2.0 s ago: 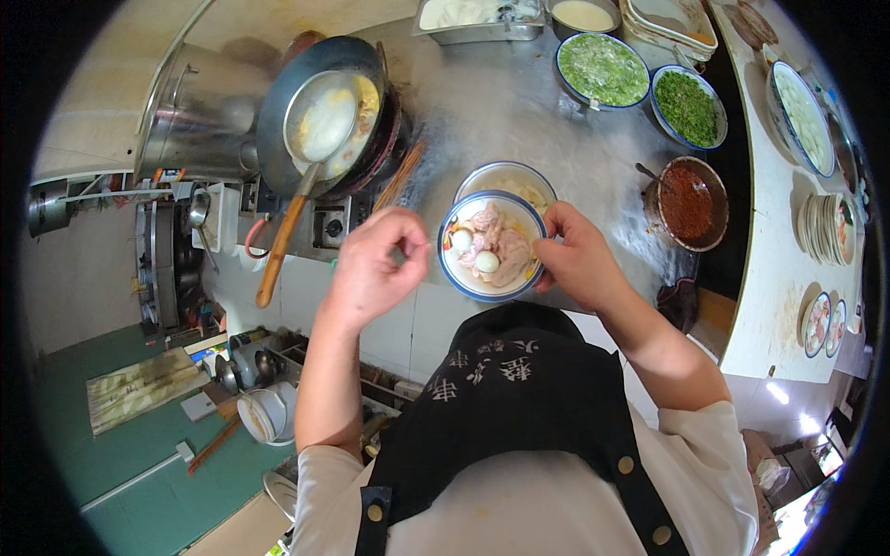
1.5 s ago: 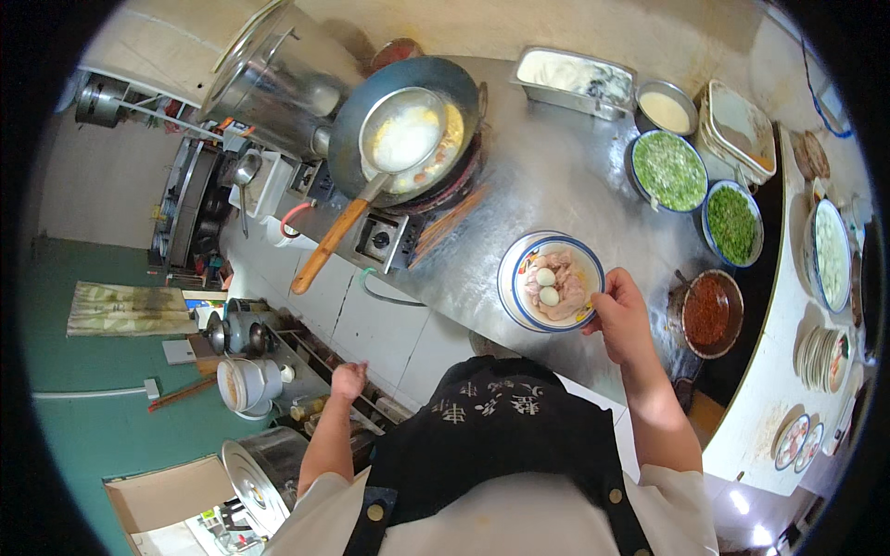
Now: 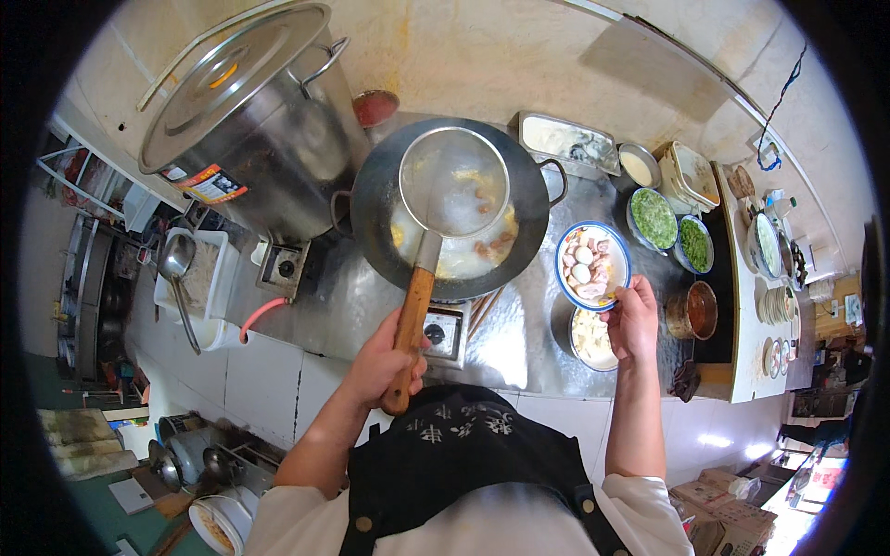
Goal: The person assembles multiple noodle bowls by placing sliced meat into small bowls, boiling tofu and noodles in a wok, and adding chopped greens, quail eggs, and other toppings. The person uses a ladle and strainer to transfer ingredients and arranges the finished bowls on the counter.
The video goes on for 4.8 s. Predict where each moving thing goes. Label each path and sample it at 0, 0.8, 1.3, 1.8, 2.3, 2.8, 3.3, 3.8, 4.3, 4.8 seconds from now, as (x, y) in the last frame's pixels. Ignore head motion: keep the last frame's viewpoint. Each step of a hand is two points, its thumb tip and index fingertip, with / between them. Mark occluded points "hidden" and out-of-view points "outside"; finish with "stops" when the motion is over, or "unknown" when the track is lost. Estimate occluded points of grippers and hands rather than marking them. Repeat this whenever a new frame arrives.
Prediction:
small blue-rimmed bowl: (592, 265) (438, 199) (436, 212) (439, 221) (433, 201) (444, 174) (548, 202) (346, 361) (302, 295) (302, 295)
mesh strainer with wooden handle: (453, 185) (435, 221) (433, 223) (436, 222) (444, 213) stops
left hand: (411, 362)/(417, 307) (417, 382)/(426, 340) (411, 379)/(425, 339) (421, 379)/(431, 340) (420, 284)/(411, 245) (436, 221)/(426, 195) (310, 378)/(304, 368) (208, 349)/(190, 351) (204, 330)/(196, 329) (191, 339)/(182, 335)
right hand: (619, 286)/(622, 285) (454, 192)/(463, 183) (466, 190)/(469, 185) (469, 202)/(475, 195) (475, 188)/(477, 183) (481, 173)/(482, 165) (574, 212)/(573, 209) (410, 361)/(411, 362) (364, 328)/(374, 332) (217, 289)/(215, 271)

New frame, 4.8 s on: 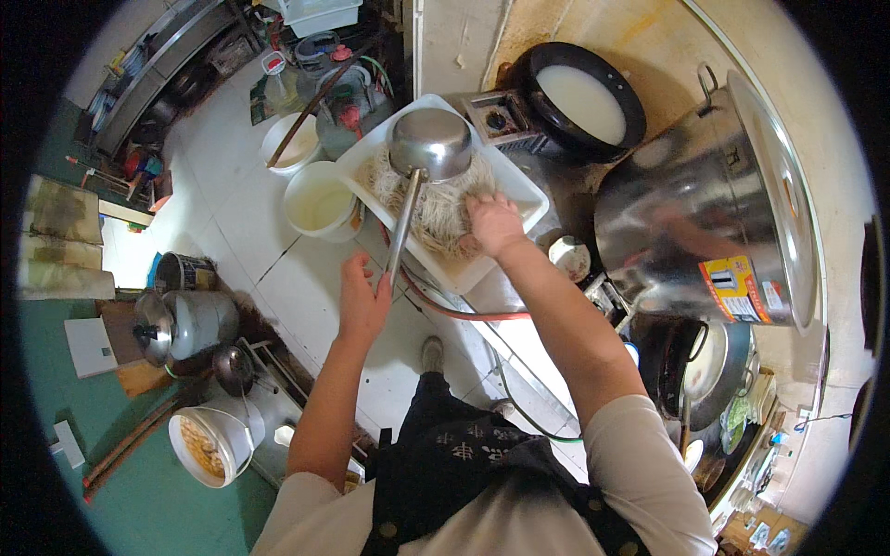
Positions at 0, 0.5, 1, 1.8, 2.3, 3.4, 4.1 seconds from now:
handful of noodles: (473, 211) (494, 191) (493, 173) (481, 122) (474, 122) (484, 78) (496, 175)
left hand: (384, 278)/(365, 258) (398, 257)/(393, 243) (385, 254)/(381, 242) (393, 177)/(388, 161) (424, 110)/(396, 66) (476, 101)/(488, 53) (484, 179)/(480, 166)
right hand: (467, 239)/(475, 212) (485, 182)/(502, 187) (497, 165)/(506, 173) (494, 89)/(515, 103) (492, 99)/(510, 106) (475, 92)/(474, 77) (493, 212)/(511, 190)

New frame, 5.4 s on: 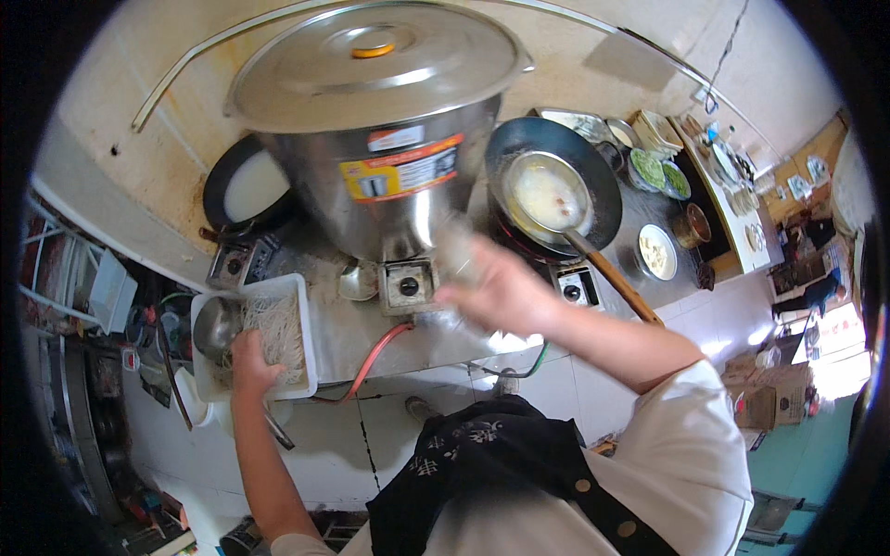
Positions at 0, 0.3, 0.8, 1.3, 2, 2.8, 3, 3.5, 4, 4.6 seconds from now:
handful of noodles: (456, 254) (592, 150) (549, 198) (549, 198) hidden hidden hidden hidden hidden hidden
piece of black wood ear mushroom: hidden hidden hidden hidden hidden (754, 178) (745, 173) (748, 172) (754, 170) (763, 205)
left hand: (280, 366)/(260, 336) (266, 326)/(257, 333) (514, 236)/(504, 266) (547, 176)/(546, 178) (682, 251)/(681, 250) (731, 231)/(730, 229) (740, 229)/(739, 227) (747, 229)/(746, 228) (761, 202)/(759, 194) (758, 205)/(756, 206)
right hand: (438, 299)/(437, 261) (578, 136)/(581, 143) (610, 184)/(614, 186) (670, 320)/(676, 320) (762, 226)/(760, 216) (754, 186)/(754, 184) (742, 177)/(743, 173) (748, 170)/(746, 165) (755, 167)/(754, 161) (763, 204)/(759, 200)

